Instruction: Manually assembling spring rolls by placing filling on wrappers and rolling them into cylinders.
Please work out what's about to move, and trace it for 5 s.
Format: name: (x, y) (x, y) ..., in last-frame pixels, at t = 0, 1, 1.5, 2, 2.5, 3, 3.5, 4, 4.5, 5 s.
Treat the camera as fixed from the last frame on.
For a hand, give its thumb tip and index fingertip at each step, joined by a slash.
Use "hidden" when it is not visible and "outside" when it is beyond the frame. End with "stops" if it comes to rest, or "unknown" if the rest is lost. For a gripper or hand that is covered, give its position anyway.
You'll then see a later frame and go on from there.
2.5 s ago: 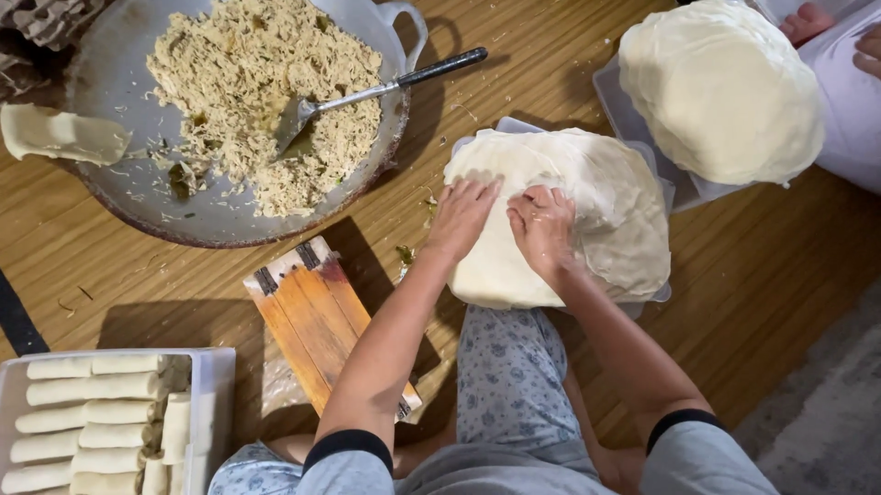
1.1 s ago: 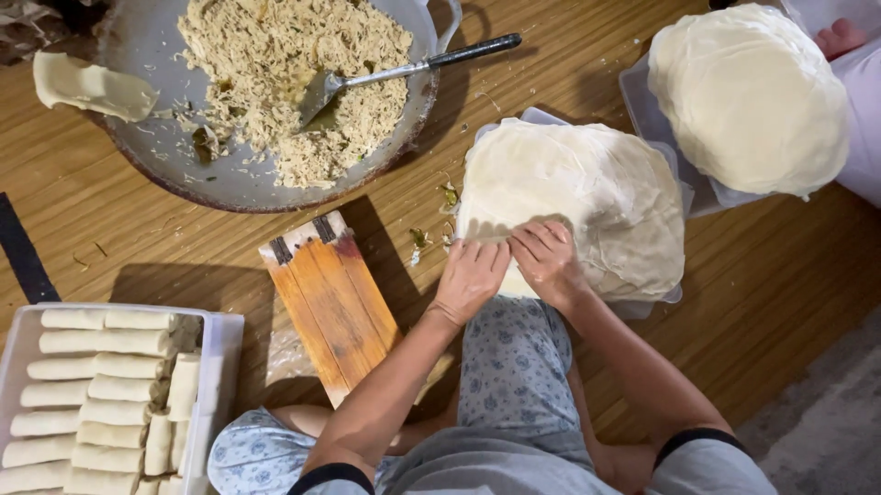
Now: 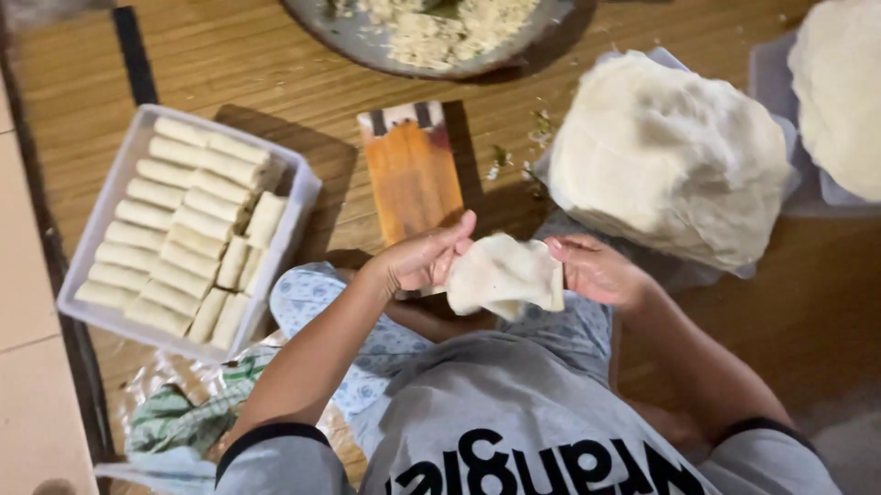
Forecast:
round spring roll wrapper: (504, 275) (419, 296) (442, 240) (446, 225) (424, 211) (409, 169) (409, 178) (408, 189) (404, 195) (404, 195)
left hand: (466, 214)/(476, 260) (463, 244)/(443, 299) (405, 269)/(398, 260) (383, 231)/(382, 192) (377, 211)/(385, 208) (388, 208)/(390, 193) (392, 221)/(391, 204) (401, 246)/(392, 218) (412, 257)/(377, 222) (401, 243)/(368, 210)
right hand: (549, 247)/(540, 251) (462, 304)/(409, 233) (461, 237)/(463, 238) (488, 218)/(487, 210) (462, 196)/(452, 181) (458, 180)/(442, 171) (448, 207)/(444, 206) (449, 223)/(445, 221) (463, 140)/(455, 131) (389, 20)/(383, 10)

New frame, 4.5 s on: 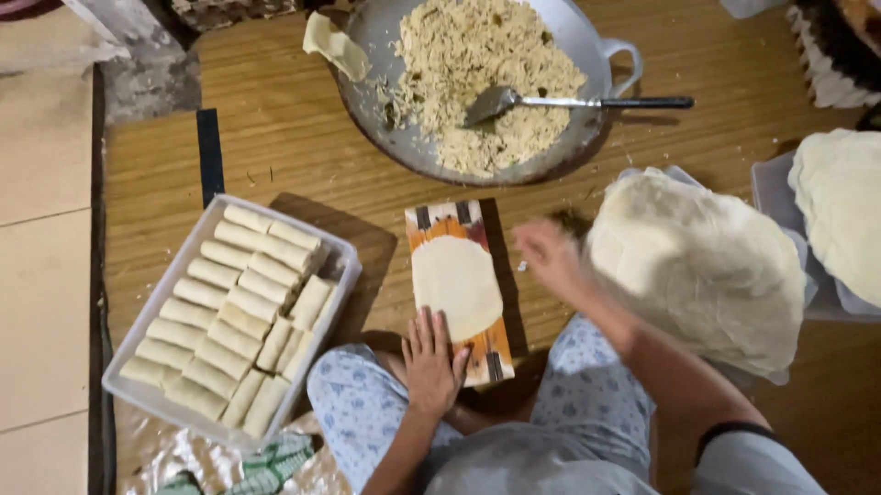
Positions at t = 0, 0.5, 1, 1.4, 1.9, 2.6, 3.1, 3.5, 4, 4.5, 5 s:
pinch of shredded filling: hidden hidden (488, 123) (524, 123) (451, 310) (461, 313) (469, 313) (463, 318) stops
left hand: (467, 348)/(436, 313) (456, 333)/(427, 300) (455, 339)/(426, 304) (453, 340)/(422, 306) (441, 346)/(420, 323) (455, 325)/(450, 312) (466, 330)/(459, 314) (465, 325)/(464, 312) (452, 326)/(445, 313) (436, 321)/(433, 308) (453, 329)/(441, 316)
right hand: (525, 247)/(518, 239) (459, 140)/(455, 133) (482, 131)/(479, 124) (516, 133)/(517, 118) (454, 312)/(451, 298) (473, 322)/(468, 306) (481, 320)/(474, 300) (503, 279)/(496, 252) (474, 310)/(470, 308) (477, 317)/(467, 314) (465, 313)/(454, 313)

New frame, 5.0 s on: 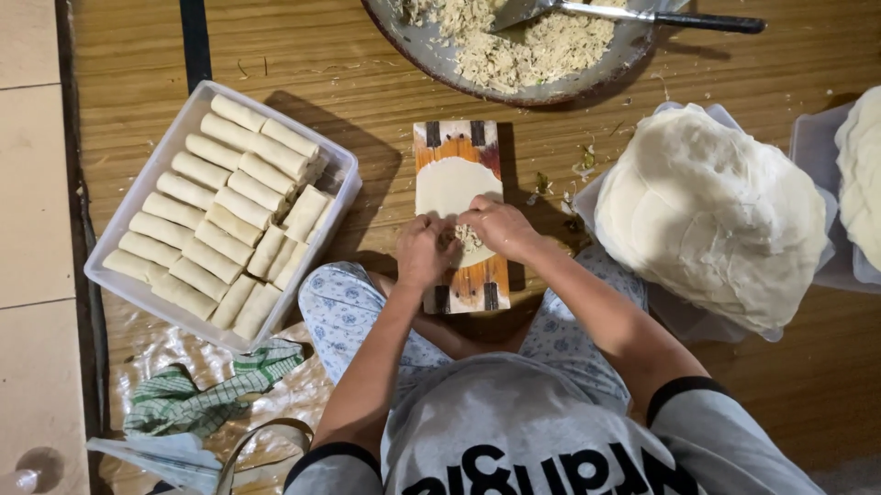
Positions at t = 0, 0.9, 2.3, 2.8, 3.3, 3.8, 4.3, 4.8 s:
left hand: (459, 243)/(448, 229) (440, 235)/(449, 224) (453, 252)/(451, 233) (463, 269)/(466, 269) (465, 248)/(465, 246) (462, 224)/(455, 219) (489, 260)/(482, 224) (496, 262)/(493, 230)
right hand: (474, 228)/(462, 227) (587, 100)/(589, 90) (465, 249)/(467, 233) (486, 261)/(488, 244) (487, 242)/(485, 238) (485, 227)/(487, 213) (485, 228)/(489, 213) (510, 227)/(525, 207)

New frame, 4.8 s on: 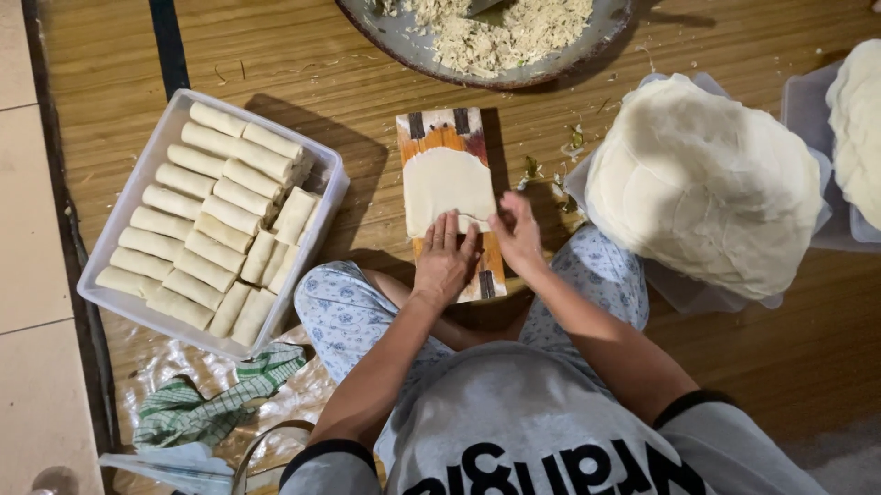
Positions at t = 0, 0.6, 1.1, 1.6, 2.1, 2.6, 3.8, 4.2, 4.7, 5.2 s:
round spring roll wrapper: (447, 190) (435, 192) (431, 194) (433, 196) (424, 186) (432, 194) (438, 192) (433, 192) stops
left hand: (480, 255)/(475, 223) (454, 257)/(455, 210) (451, 258)/(451, 223) (417, 237)/(408, 235) (424, 232)/(422, 233) (437, 237)/(435, 228) (415, 198)/(415, 176) (415, 204)/(409, 183) (450, 245)/(436, 215) (449, 244)/(435, 215)
right hand: (491, 219)/(505, 197) (465, 273)/(486, 238) (462, 274)/(484, 242) (439, 235)/(441, 234) (424, 208)/(424, 195) (428, 199)/(432, 178) (464, 204)/(468, 201) (429, 187)/(436, 184) (426, 186)/(431, 188) (426, 182)/(431, 179)

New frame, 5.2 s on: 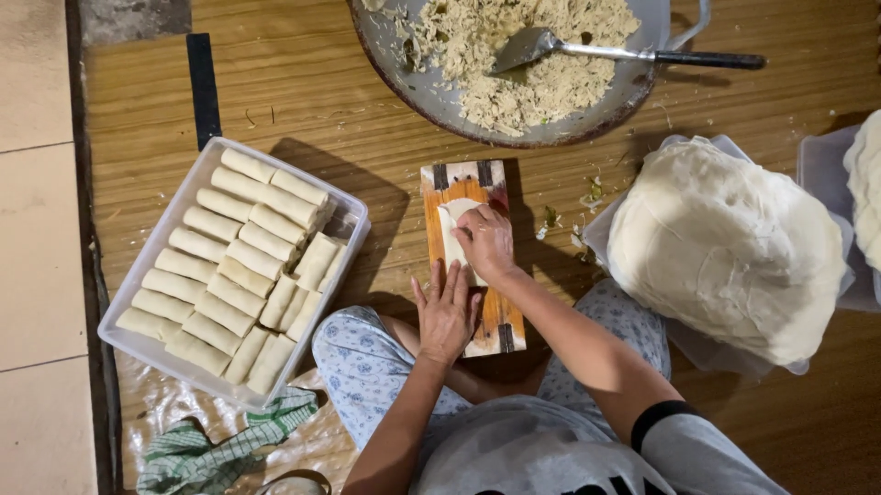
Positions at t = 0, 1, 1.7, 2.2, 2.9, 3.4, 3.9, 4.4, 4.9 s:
round spring roll wrapper: (458, 239) (471, 239) (473, 228) (473, 222) (469, 209) (462, 175) (468, 196) (483, 312) (483, 318)
left hand: (479, 296)/(466, 266) (469, 276)/(465, 270) (469, 260)/(462, 245) (475, 252)/(476, 221) (465, 224)/(451, 212) (446, 190)/(440, 146) (446, 200)/(457, 182) (465, 315)/(452, 303) (476, 339)/(471, 304)
right hand: (456, 231)/(461, 229) (490, 275)/(492, 268) (491, 258)/(492, 244) (482, 252)/(485, 227) (478, 213)/(482, 203) (478, 183)/(473, 168) (487, 204)/(476, 190) (497, 326)/(501, 303) (490, 334)/(488, 308)

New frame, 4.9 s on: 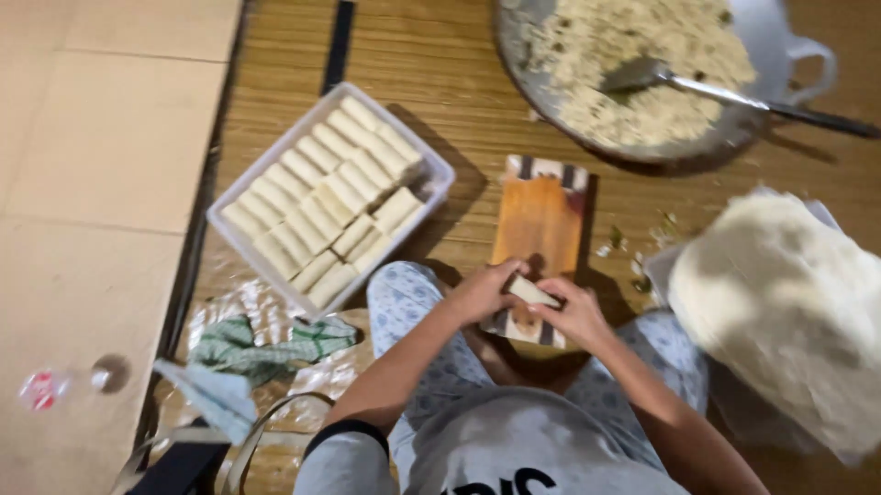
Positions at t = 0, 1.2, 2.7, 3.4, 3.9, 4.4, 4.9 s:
round spring roll wrapper: (533, 293) (377, 216) hidden hidden hidden hidden hidden
left hand: (522, 307)/(526, 274) (378, 225)/(374, 210) (478, 200)/(495, 184) (776, 325)/(769, 320) (849, 293)/(833, 289) outside (870, 250)/(878, 250)
right hand: (534, 311)/(539, 288) (501, 309)/(498, 290) outside outside outside outside outside

